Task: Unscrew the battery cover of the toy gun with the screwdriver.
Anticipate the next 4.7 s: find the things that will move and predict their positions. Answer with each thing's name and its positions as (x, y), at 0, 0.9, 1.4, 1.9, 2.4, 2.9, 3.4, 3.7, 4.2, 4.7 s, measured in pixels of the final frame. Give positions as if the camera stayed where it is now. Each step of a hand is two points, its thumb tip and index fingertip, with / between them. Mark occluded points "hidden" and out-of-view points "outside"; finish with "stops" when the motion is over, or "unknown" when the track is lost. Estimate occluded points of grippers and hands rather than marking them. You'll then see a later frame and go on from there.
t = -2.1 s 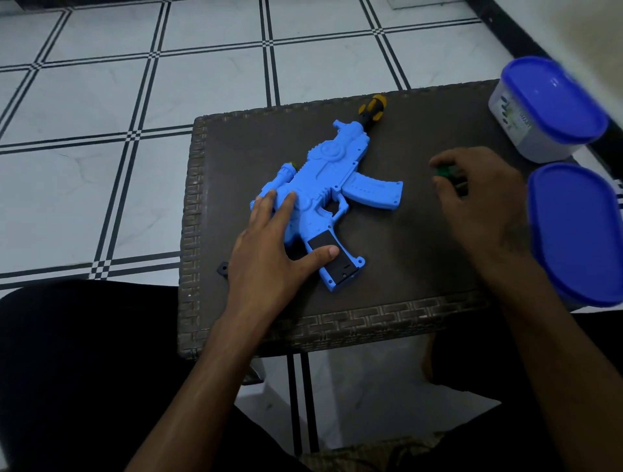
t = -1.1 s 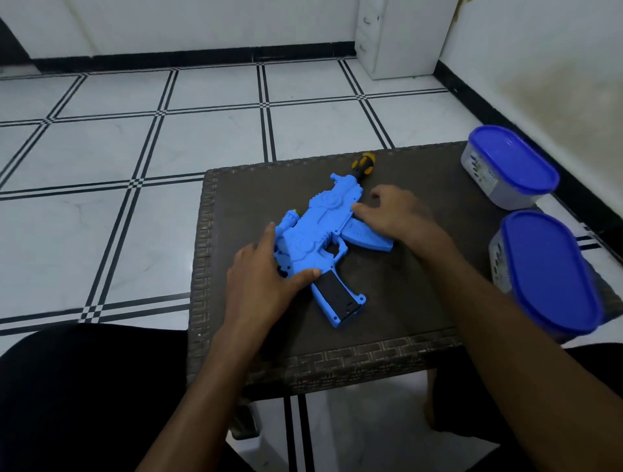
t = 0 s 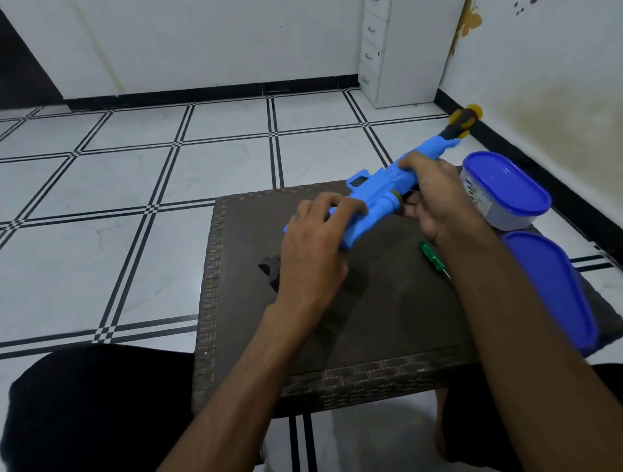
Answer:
blue toy gun: (375, 193) (337, 170) (341, 178) (370, 209) (336, 178) (273, 203) (237, 226) (231, 228) (232, 228) (302, 228)
black battery cover: hidden (323, 245) (321, 243) (319, 242) (316, 240) (303, 273) (285, 270) (281, 267) (280, 267) (333, 279)
left hand: (339, 241)/(355, 210) (308, 211)/(300, 180) (304, 227)/(305, 195) (321, 259)/(345, 233) (308, 208)/(303, 172) (252, 226)/(243, 205) (222, 247)/(216, 239) (218, 248)/(213, 244) (219, 246)/(211, 242) (280, 248)/(277, 243)
right hand: (396, 160)/(397, 162) (362, 138)/(381, 133) (347, 135)/(373, 133) (389, 194)/(401, 184) (371, 148)/(382, 145) (364, 202)/(359, 192) (330, 241)/(323, 237) (307, 237)/(303, 232) (310, 234)/(313, 241) (405, 247)/(408, 252)

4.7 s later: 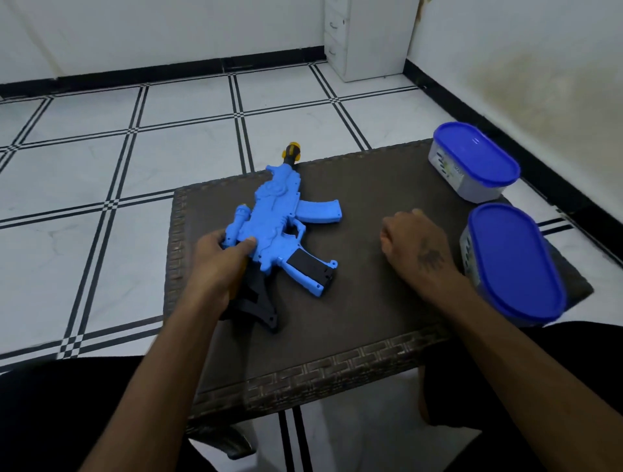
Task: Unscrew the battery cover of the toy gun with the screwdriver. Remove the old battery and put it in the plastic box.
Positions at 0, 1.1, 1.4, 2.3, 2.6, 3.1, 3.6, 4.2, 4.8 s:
blue toy gun: (273, 216) (285, 216) (286, 213) (283, 212) (283, 214) (268, 228) stops
green-handled screwdriver: (417, 250) (417, 250) (417, 250) (417, 250) (403, 231) (389, 190) (334, 237) (376, 269) (396, 282)
black battery cover: (311, 267) (308, 266) (309, 270) (376, 284) stops
left hand: (251, 239)/(248, 234) (296, 238)/(277, 212) (298, 237)/(277, 210) (292, 241)/(286, 216) (294, 254)/(286, 220) (291, 285)/(275, 238) (311, 289)/(312, 266) (309, 290)/(310, 266) (311, 292)/(309, 260)
right hand: (383, 228)/(385, 232) (309, 256)/(328, 266) (302, 248)/(328, 270) (380, 286)/(378, 275) (396, 237)/(398, 215) (385, 198)/(386, 171) (332, 230)/(333, 196) (383, 264)/(404, 251) (396, 262)/(396, 243)

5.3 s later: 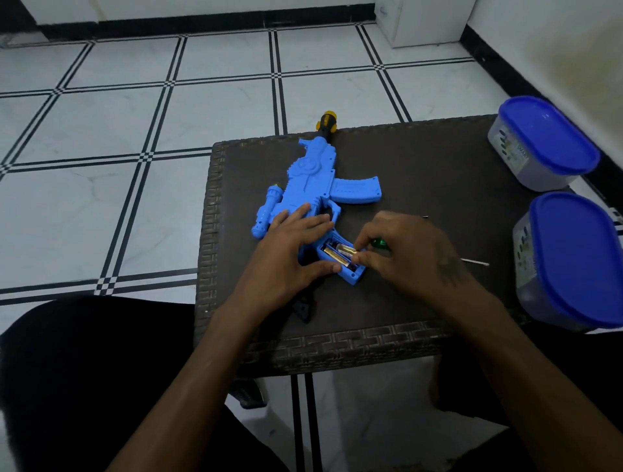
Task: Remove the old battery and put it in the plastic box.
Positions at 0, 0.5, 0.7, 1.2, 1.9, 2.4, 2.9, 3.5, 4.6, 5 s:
blue toy gun: (302, 192) (300, 192) (300, 193) (302, 190) (300, 191) (301, 192) (302, 193) (302, 194) (300, 201) (304, 168)
green-handled screwdriver: (382, 243) (437, 207) (439, 194) (405, 223) (377, 233) (389, 229) (429, 266) (369, 242) (443, 189) (452, 176)
gold and black AA battery: (347, 251) (398, 209) (410, 196) hidden hidden hidden (409, 210) stops
gold and black AA battery: (338, 258) (338, 258) (338, 258) (338, 258) (338, 258) (338, 258) (338, 258) (337, 256) (419, 192) (409, 199)
left hand: (339, 266)/(332, 216) (339, 265)/(333, 220) (338, 268)/(334, 238) (341, 265)/(339, 251) (340, 266)/(338, 250) (339, 266)/(336, 252) (340, 268)/(335, 211) (333, 267)/(328, 205) (318, 252)/(271, 190) (308, 240)/(270, 169)
right hand: (348, 258)/(353, 249) (410, 209)/(411, 203) (422, 194)/(423, 190) (407, 199)/(397, 183) (376, 215)/(377, 209) (391, 210)/(396, 205) (422, 213)/(417, 207) (353, 271)/(337, 251) (425, 196)/(429, 187) (428, 179)/(417, 166)

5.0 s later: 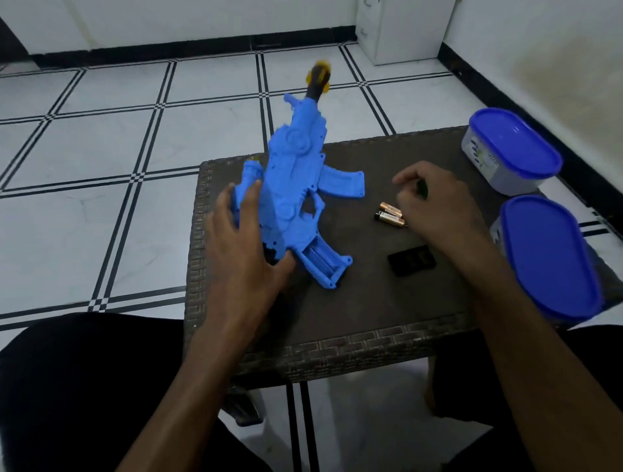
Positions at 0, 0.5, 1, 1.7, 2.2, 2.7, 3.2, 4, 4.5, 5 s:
blue toy gun: (287, 185) (283, 197) (285, 213) (279, 212) (289, 218) stops
green-handled screwdriver: (422, 188) (372, 217) (349, 230) (332, 216) (369, 224) (392, 223) (415, 208) (435, 236) stops
gold and black AA battery: hidden (314, 267) (314, 267) (307, 262) (317, 264) (363, 230) (383, 238) stops
clear plastic box: (499, 169) (499, 169) (499, 169) (499, 169) (499, 169) (499, 169) (499, 169) (499, 169) (472, 168) (450, 180)
blue oval box lid: (515, 142) (515, 142) (515, 142) (515, 142) (515, 142) (515, 142) (515, 142) (511, 142) (483, 140) (475, 139)
left hand: (294, 252)/(255, 187) (293, 256)/(253, 201) (302, 252)/(272, 217) (318, 264)/(302, 250) (314, 260)/(312, 254) (328, 234)/(323, 223) (324, 232)/(329, 223) (389, 184)/(392, 183) (431, 168)/(434, 143) (482, 169)/(443, 144)
right hand: (405, 191)/(394, 179) (372, 197)/(367, 185) (354, 210)/(355, 213) (329, 188)/(329, 195) (342, 232)/(346, 239) (369, 233)/(374, 227) (402, 215)/(405, 215) (514, 154)/(539, 144) (511, 134)/(513, 116) (481, 137)/(494, 131)

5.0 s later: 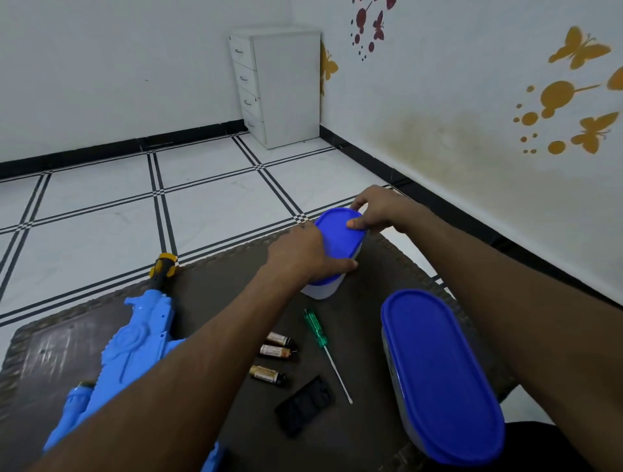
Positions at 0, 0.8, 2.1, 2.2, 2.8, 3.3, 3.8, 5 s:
gold and black AA battery: (276, 351) (276, 351) (259, 347) (258, 348) (325, 246) (338, 289) stops
gold and black AA battery: (279, 340) (279, 340) (267, 335) (267, 336) (340, 237) hidden hidden hidden
gold and black AA battery: (267, 375) (267, 375) (267, 375) (267, 375) (267, 375) (267, 375) hidden (287, 300)
clear plastic box: (328, 277) (334, 280) (345, 277) stops
blue oval box lid: (336, 236) (333, 231) (41, 353) (22, 367) (29, 370) (27, 378) (12, 388) (87, 360)
left hand: (353, 262)/(314, 239) (351, 249)/(315, 262) (113, 285)/(149, 302) (113, 289)/(146, 312) (126, 292)/(155, 309) (126, 293)/(151, 311) (119, 299)/(151, 321) (155, 291)/(173, 309)
right hand: (345, 227)/(357, 217) (358, 206)/(362, 220) (263, 356)/(255, 323) (263, 358)/(258, 332) (319, 253)/(325, 239) (334, 250)/(334, 241) (249, 388)/(248, 369) (281, 283)/(273, 278)

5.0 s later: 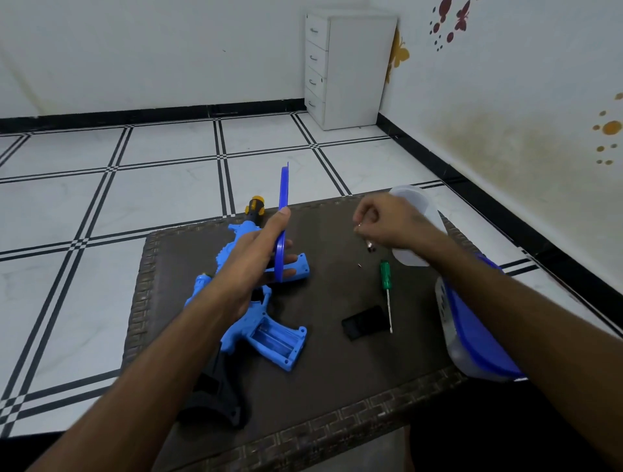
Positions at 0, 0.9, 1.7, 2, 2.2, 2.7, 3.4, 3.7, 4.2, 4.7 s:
gold and black AA battery: (368, 241) (426, 230) hidden hidden hidden hidden hidden hidden hidden hidden
clear plastic box: (418, 232) (418, 232) (418, 232) (425, 244) (423, 246) (423, 244) (424, 246) (424, 246) (427, 236) (413, 218)
blue oval box lid: (282, 223) (381, 215) (412, 215) (419, 217) (418, 220) (417, 220) (418, 219) (418, 217) (422, 211) (411, 196)
left hand: (284, 208)/(288, 228) (396, 206)/(383, 237) (409, 229)/(393, 217) (418, 220)/(400, 218) (408, 230)/(392, 223) (408, 233)/(397, 235) (408, 235)/(397, 236) (405, 235)/(397, 235) (405, 232)/(400, 235) (363, 244)/(367, 239)
right hand: (360, 231)/(356, 225) (421, 174)/(414, 178) (422, 194)/(425, 182) (426, 193)/(420, 184) (427, 198)/(421, 189) (425, 200)/(403, 178) (432, 216)/(437, 200) (437, 238)/(439, 234) (440, 233)/(440, 223) (435, 209)/(436, 202)

